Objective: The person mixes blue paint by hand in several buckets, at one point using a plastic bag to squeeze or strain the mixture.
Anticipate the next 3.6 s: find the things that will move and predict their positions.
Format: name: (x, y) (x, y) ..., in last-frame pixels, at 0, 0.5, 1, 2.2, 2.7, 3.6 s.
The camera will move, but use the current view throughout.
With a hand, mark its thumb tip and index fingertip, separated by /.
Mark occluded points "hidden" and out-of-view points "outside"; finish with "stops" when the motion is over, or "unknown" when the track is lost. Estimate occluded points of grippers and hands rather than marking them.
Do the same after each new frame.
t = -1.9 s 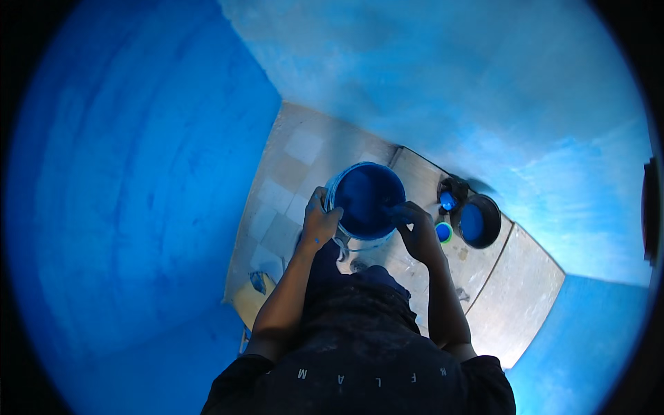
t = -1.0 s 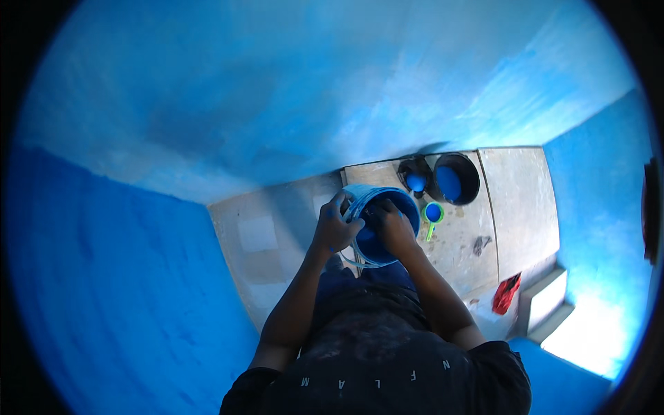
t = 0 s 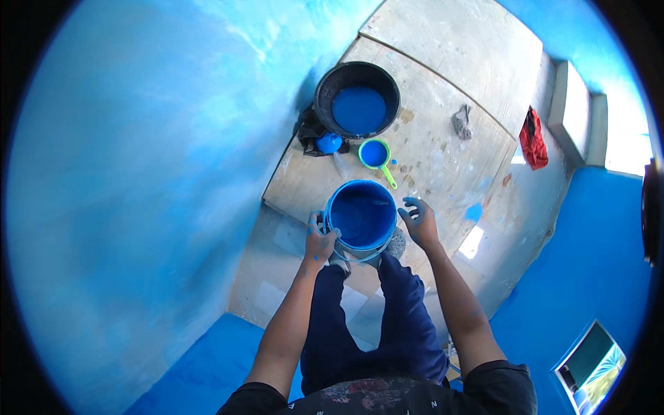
small blue paint bucket: (361, 218) (357, 194) (342, 177) (357, 187) stops
paintbrush: (375, 202) (361, 191) (356, 175) (346, 190) (344, 187) (337, 181)
left hand: (337, 231)/(329, 218) (339, 189)/(336, 175) (326, 171)/(325, 163) (340, 176)/(339, 163) stops
right hand: (401, 212)/(405, 202) (364, 192)/(361, 186) (360, 174)/(360, 170) (351, 183)/(350, 182) stops

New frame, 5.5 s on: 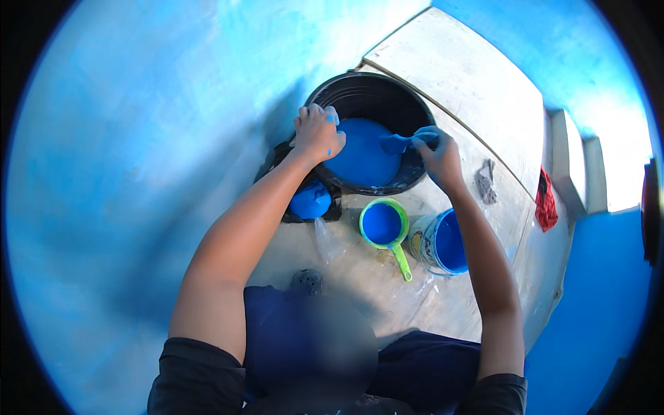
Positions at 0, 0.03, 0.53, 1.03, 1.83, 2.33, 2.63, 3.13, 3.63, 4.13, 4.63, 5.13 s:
paintbrush: (402, 142) (393, 143) (380, 158) hidden hidden (374, 175) (381, 168) (370, 183) (367, 170) stops
clear plastic bag of blue paint: (310, 201) (310, 201) (310, 201) (310, 201) (310, 201) (310, 201) (310, 201) (310, 201) (310, 201) (312, 203) (340, 218) (380, 234)
black plastic bag: (282, 171) (282, 171) (282, 171) (282, 171) (282, 171) (282, 171) (282, 171) (282, 171) (282, 171) (282, 171) (296, 206) (331, 223)
left hand: (338, 136)/(334, 123) (330, 138)/(327, 122) (329, 136)/(326, 123) (326, 136)/(325, 125) (338, 130)/(336, 123) (304, 142)/(303, 148) (306, 178)/(305, 172) (302, 166)/(296, 145) (303, 184)/(301, 165) (289, 186)/(294, 175) (295, 193)/(293, 190) (301, 211)/(309, 203)
right hand: (417, 141)/(418, 138) (405, 141)/(408, 137) (385, 164)/(381, 157) (343, 167)/(344, 166) (370, 146)/(373, 145) (375, 173)/(378, 164) (378, 163)/(383, 159) (371, 192)/(371, 183) (363, 209)/(356, 179) (373, 223)/(354, 194) (375, 232)/(367, 214) (346, 196)/(307, 221)

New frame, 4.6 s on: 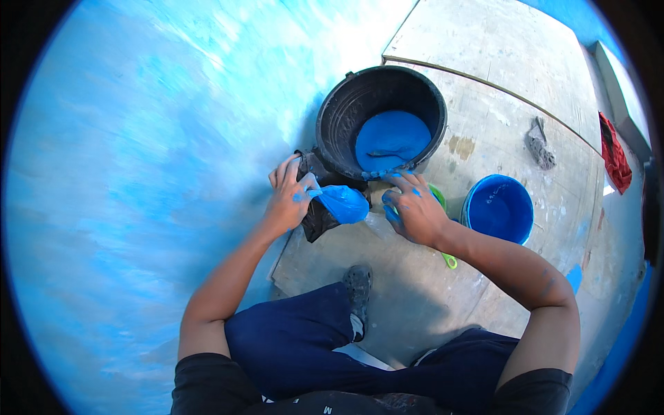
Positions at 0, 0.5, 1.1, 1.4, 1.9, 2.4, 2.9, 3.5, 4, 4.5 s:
clear plastic bag of blue paint: (343, 204) (339, 204) (440, 145) (525, 116) (540, 162) (528, 161) (533, 165) (533, 170) stops
left hand: (315, 191)/(313, 189) (291, 199)/(296, 192) (393, 150)/(399, 134) (501, 118)/(477, 108) (538, 149)/(533, 155) (543, 149)/(529, 142) (550, 164)/(514, 120) (541, 200)/(523, 139) (544, 204)/(529, 137) (540, 206)/(534, 149)
right hand: (393, 215)/(384, 199) (359, 185)/(336, 215) (450, 114)/(405, 118) (544, 108)/(518, 78) (552, 161)/(547, 122) (549, 168)/(527, 119) (546, 157)/(527, 130) (537, 154)/(526, 138) (538, 153)/(530, 146) (538, 158)/(535, 145)

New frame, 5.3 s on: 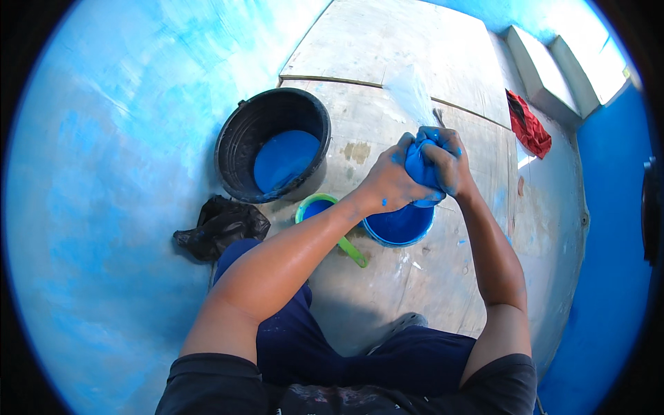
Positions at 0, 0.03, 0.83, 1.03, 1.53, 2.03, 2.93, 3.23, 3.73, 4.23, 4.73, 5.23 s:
clear plastic bag of blue paint: (424, 168) (425, 168) (427, 167) (427, 168) (426, 167) (425, 169) (426, 148) (429, 158) (427, 166) (418, 160) (418, 158) (413, 162)
left hand: (434, 194)/(422, 146) (435, 194)/(422, 146) (443, 193)/(436, 154) (444, 195)/(436, 155) (442, 192)/(438, 161) (438, 197)/(431, 163) (437, 170)/(438, 156) (434, 176)/(431, 169) (425, 188)/(427, 173) (424, 184)/(426, 158) (422, 152)/(412, 139) (413, 141)/(409, 148)
right hand: (426, 149)/(422, 151) (427, 148)/(422, 151) (431, 150)/(426, 147) (431, 150)/(427, 147) (430, 152)/(428, 150) (426, 155)/(425, 154) (457, 154)/(504, 103) (457, 174)/(483, 158) (424, 155)/(431, 154) (422, 152)/(421, 158) (429, 152)/(430, 145) (424, 151)/(421, 156)

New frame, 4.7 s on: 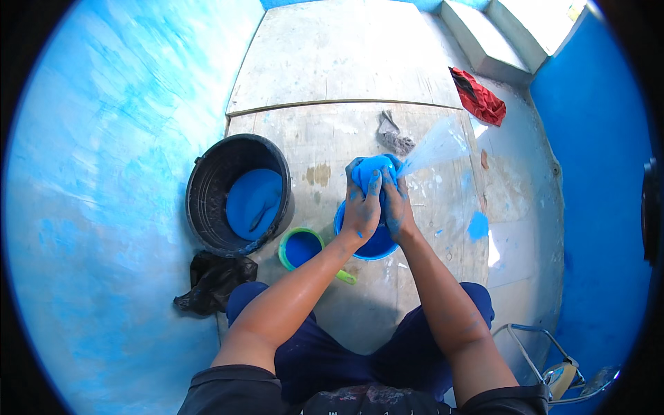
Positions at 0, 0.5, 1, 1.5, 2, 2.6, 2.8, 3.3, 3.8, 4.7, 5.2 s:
left hand: (377, 174)/(365, 161) (367, 165)/(364, 169) (364, 164)/(372, 176) (366, 168)/(377, 181) (368, 163)/(377, 177) (359, 161)/(367, 166) (360, 161)/(369, 165) (354, 162)/(360, 166) (361, 157)/(366, 161) (373, 157)/(370, 168) (362, 155)/(367, 175)
right hand: (384, 170)/(384, 159) (378, 171)/(377, 174) (383, 170)/(380, 183) (387, 169)/(383, 183) (389, 171)/(389, 180) (382, 172)/(384, 181) (386, 168)/(387, 181) (378, 169)/(380, 182) (386, 166)/(385, 185) (394, 168)/(386, 189) (388, 165)/(382, 189)

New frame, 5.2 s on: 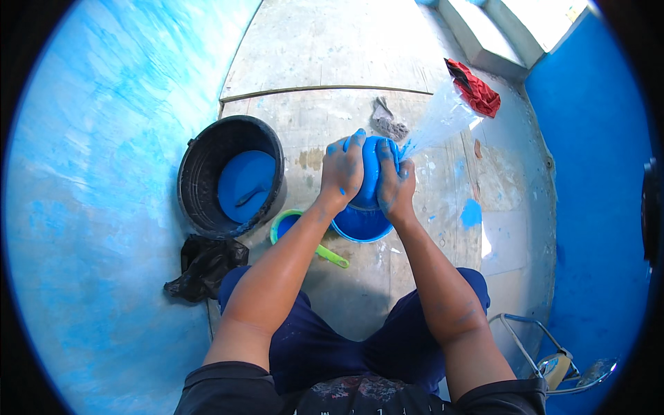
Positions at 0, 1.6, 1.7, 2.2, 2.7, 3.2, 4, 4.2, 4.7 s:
clear plastic bag of blue paint: (373, 167) (368, 163) (368, 167) (375, 159) (392, 162) (381, 162) (382, 159) (383, 164) (382, 166)
left hand: (357, 133)/(362, 154) (351, 141)/(354, 135) (349, 142)/(357, 139) (366, 138)/(366, 128) (372, 135)/(381, 141) (364, 132)/(369, 142) (365, 129)/(370, 137) (366, 131)/(374, 142) (367, 132)/(376, 151)
right hand: (384, 144)/(377, 168) (366, 139)/(373, 163) (364, 141)/(373, 164) (378, 140)/(375, 145) (389, 136)/(389, 148) (381, 138)/(380, 154) (378, 136)/(383, 148) (380, 137)/(387, 152) (385, 135)/(387, 157)

